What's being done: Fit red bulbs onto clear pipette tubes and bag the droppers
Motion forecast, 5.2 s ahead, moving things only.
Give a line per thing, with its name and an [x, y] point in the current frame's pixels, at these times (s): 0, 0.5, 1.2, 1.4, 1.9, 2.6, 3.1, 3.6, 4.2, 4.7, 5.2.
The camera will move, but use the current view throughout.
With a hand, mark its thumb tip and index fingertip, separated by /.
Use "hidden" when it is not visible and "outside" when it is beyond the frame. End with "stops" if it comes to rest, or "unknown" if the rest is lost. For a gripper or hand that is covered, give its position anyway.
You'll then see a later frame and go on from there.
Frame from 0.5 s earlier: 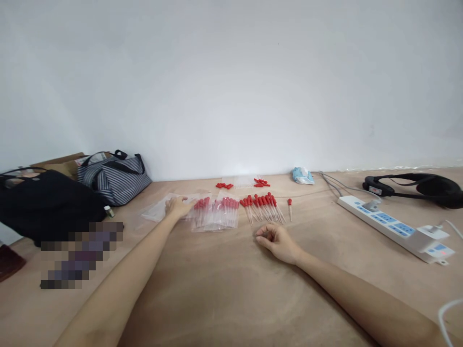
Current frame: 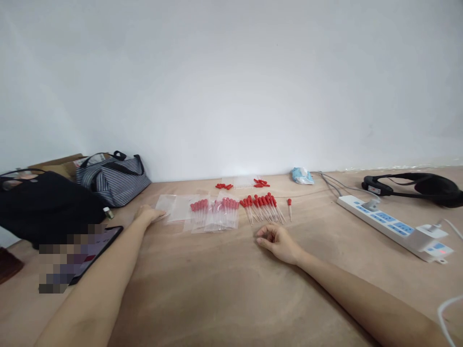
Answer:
clear zip bag: [167, 217] [175, 227] [222, 252] [231, 249] [232, 248] [234, 248] [236, 247] [235, 247] [236, 246] [247, 248] [249, 247]
right hand: [259, 241]/[258, 240] [259, 242]/[258, 242] [258, 248]/[256, 249] [258, 250]/[254, 249] [260, 253]/[259, 258] [265, 257]/[258, 250] [265, 256]/[256, 251] [266, 258]/[254, 254] [266, 283]/[245, 260] [276, 223]/[275, 227] unknown

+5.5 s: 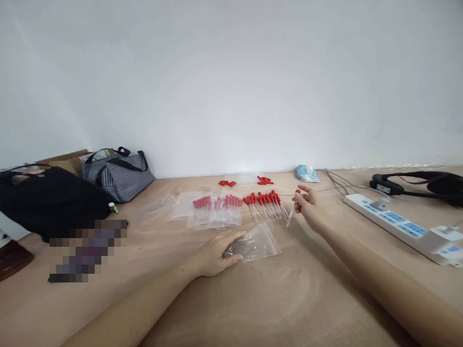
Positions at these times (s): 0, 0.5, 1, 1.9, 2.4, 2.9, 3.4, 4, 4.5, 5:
clear dropper with red bulb: [294, 206] [265, 228] [254, 235] [253, 243] [253, 243] [253, 243] [253, 243] hidden hidden hidden
clear dropper with red bulb: hidden hidden hidden [280, 204] [282, 200] [284, 195] [286, 219] [255, 238] hidden hidden
right hand: [295, 192]/[296, 188] [276, 216]/[280, 216] [265, 232]/[268, 231] [272, 220]/[272, 222] [273, 192]/[275, 192] [283, 182]/[284, 183] [296, 205]/[300, 209] [264, 236]/[267, 238] [280, 199]/[284, 201] [281, 191]/[285, 198]

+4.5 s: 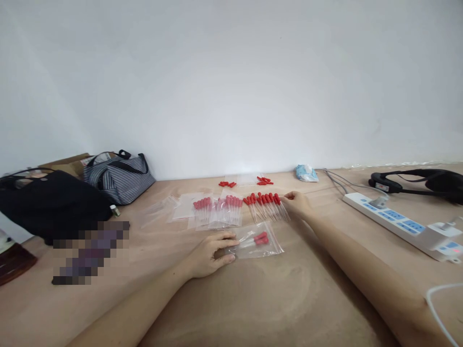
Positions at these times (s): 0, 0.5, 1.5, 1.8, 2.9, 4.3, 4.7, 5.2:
clear dropper with red bulb: [284, 205] [284, 198] [258, 232] hidden hidden hidden hidden hidden
clear dropper with red bulb: hidden hidden hidden [281, 206] [288, 207] [252, 236] hidden hidden
left hand: [234, 258]/[241, 244] [233, 259]/[240, 245] [233, 257]/[238, 235] [233, 257]/[239, 236] [234, 258]/[242, 244] [235, 257]/[241, 241] [234, 258]/[242, 246] [233, 259]/[242, 247]
right hand: [280, 199]/[284, 201] [281, 191]/[284, 198] [269, 227]/[270, 224] [263, 229]/[266, 228] [287, 196]/[290, 199] [263, 233]/[267, 232] [270, 218]/[272, 221] [271, 207]/[279, 207]

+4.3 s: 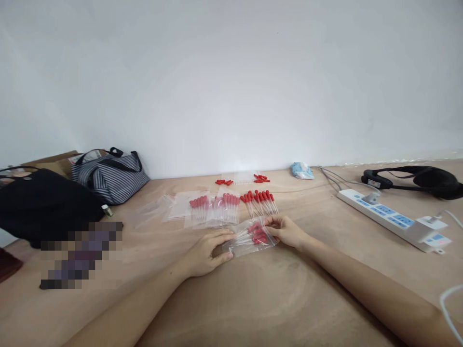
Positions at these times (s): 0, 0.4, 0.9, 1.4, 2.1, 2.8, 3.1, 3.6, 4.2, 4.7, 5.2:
clear dropper with red bulb: hidden [273, 203] [274, 203] [280, 201] [284, 217] [284, 219] [283, 221] [275, 228] [255, 236] hidden hidden
right hand: [261, 230]/[264, 229] [266, 215]/[268, 218] [268, 204]/[275, 204] [277, 203]/[281, 197] [276, 218]/[290, 203] [283, 212]/[290, 206] [281, 214]/[290, 209] [277, 219]/[283, 216] [267, 237]/[272, 236] [264, 243]/[268, 243] [261, 239]/[266, 227]

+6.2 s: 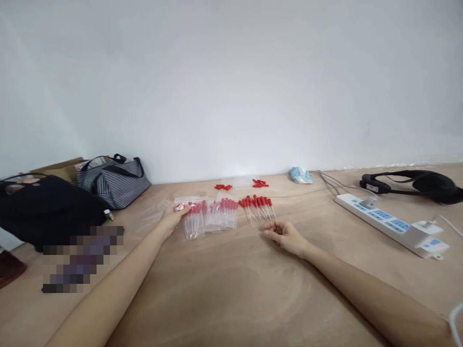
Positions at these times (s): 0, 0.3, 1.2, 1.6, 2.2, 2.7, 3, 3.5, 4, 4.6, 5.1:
clear zip bag with red seal line: [155, 212] [155, 212] [160, 207] [163, 205] [242, 260] [251, 252] [253, 251] [253, 250] [250, 249] [255, 250] [255, 253]
clear dropper with red bulb: hidden hidden [272, 208] [272, 208] [274, 207] [291, 199] [283, 219] [266, 231] [253, 246] stops
left hand: [195, 206]/[189, 205] [184, 207]/[175, 202] unknown
right hand: [263, 233]/[265, 231] [262, 237]/[263, 234] [262, 239]/[263, 238] [273, 221]/[271, 221] [273, 203]/[274, 201] [288, 197]/[289, 193] [282, 213]/[292, 199] [274, 219]/[272, 214] [264, 241]/[266, 241] [267, 245]/[272, 238] [270, 224]/[272, 228]

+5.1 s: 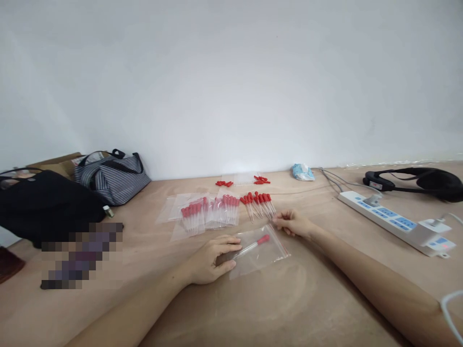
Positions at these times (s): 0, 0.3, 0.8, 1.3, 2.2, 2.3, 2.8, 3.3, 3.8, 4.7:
clear dropper with red bulb: [272, 204] [274, 204] [283, 201] [291, 216] [289, 217] [286, 217] [263, 232] [257, 242] hidden hidden
clear dropper with red bulb: hidden hidden [275, 206] [275, 206] [275, 206] [275, 206] [275, 206] [275, 206] [275, 206] [288, 217]
right hand: [272, 221]/[273, 225] [273, 200]/[275, 205] [278, 200]/[283, 207] [287, 215]/[296, 204] [288, 211]/[297, 207] [287, 210]/[293, 209] [270, 226]/[269, 230] [266, 238]/[267, 243] [278, 208]/[283, 208] [287, 215]/[295, 204]

